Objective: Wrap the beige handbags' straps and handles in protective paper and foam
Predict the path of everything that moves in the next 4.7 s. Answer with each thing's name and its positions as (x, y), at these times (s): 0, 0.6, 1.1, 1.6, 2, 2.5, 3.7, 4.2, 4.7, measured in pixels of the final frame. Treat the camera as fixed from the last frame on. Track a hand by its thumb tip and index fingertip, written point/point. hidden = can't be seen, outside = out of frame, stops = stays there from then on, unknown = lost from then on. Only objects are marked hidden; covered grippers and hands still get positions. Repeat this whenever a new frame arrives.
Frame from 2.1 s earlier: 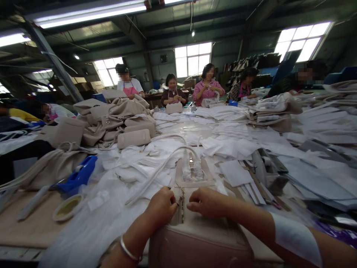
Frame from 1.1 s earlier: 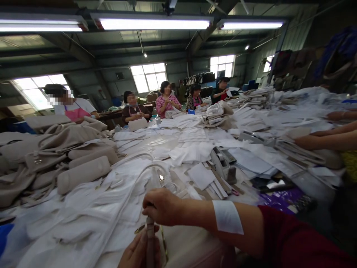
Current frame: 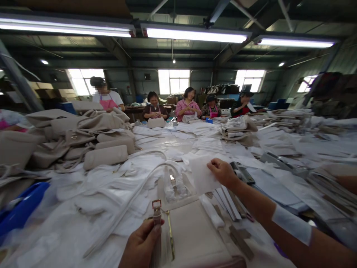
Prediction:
white protective wrapping sheet: (203, 173) (206, 181) (197, 173) (161, 216) (155, 223) (161, 218) stops
left hand: (164, 225)/(164, 223) (163, 224)/(164, 220) (163, 222)/(160, 207) (158, 223)/(149, 211) (154, 232)/(154, 224) (160, 227)/(160, 229) (162, 212)/(175, 221) (162, 206)/(173, 212) (161, 211)/(176, 214)
right hand: (208, 165)/(209, 168) (213, 182)/(213, 182) (201, 169)/(197, 170) (160, 226)/(154, 210) (153, 232)/(148, 221) (152, 223)/(152, 217) (160, 204)/(166, 212) (162, 197)/(162, 208) (161, 205)/(165, 213)

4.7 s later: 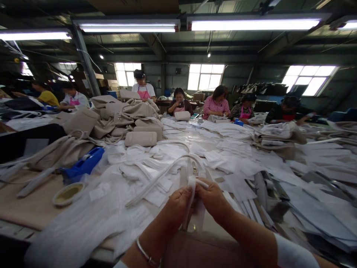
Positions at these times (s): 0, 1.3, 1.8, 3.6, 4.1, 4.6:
white protective wrapping sheet: (193, 192) (194, 191) (194, 189) hidden (203, 191) (212, 199)
left hand: (193, 186)/(202, 194) (194, 194)/(198, 205) (196, 191)/(195, 202) unknown
right hand: (192, 182)/(193, 190) (192, 191)/(196, 198) (197, 197)/(198, 195) (288, 197)/(287, 202) (277, 201)/(282, 214) (209, 197)/(214, 209)

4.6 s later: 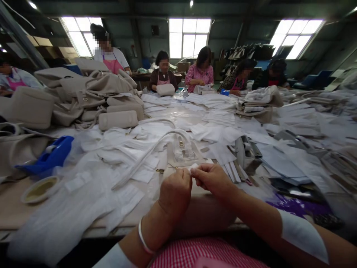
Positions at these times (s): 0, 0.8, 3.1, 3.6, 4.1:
white protective wrapping sheet: (192, 170) (189, 168) hidden (184, 168) (183, 174)
left hand: (187, 175)/(187, 179) (186, 173)/(186, 170) unknown

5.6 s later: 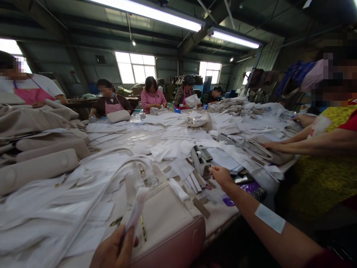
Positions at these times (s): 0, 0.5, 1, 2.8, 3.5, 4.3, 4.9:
white protective wrapping sheet: hidden (137, 209) (137, 209) (137, 212) (139, 215) (136, 213) (128, 221)
right hand: (209, 168)/(209, 171) (211, 169)/(210, 172) (213, 172)/(212, 173) (204, 174)/(206, 179) (134, 231)/(143, 239) (135, 237)/(135, 237) (128, 235)/(133, 235)

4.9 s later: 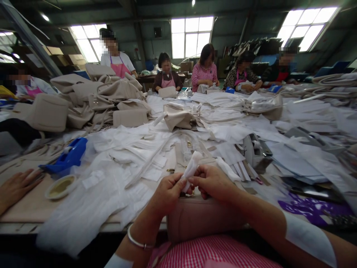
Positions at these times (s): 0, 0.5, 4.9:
beige handbag with wrapped handles: (204, 205) (204, 205) (180, 102)
left hand: (189, 179)/(193, 186) (183, 173)/(189, 182) (178, 96)/(172, 95)
right hand: (190, 179)/(193, 180) (188, 177)/(183, 183) (211, 108)/(213, 109)

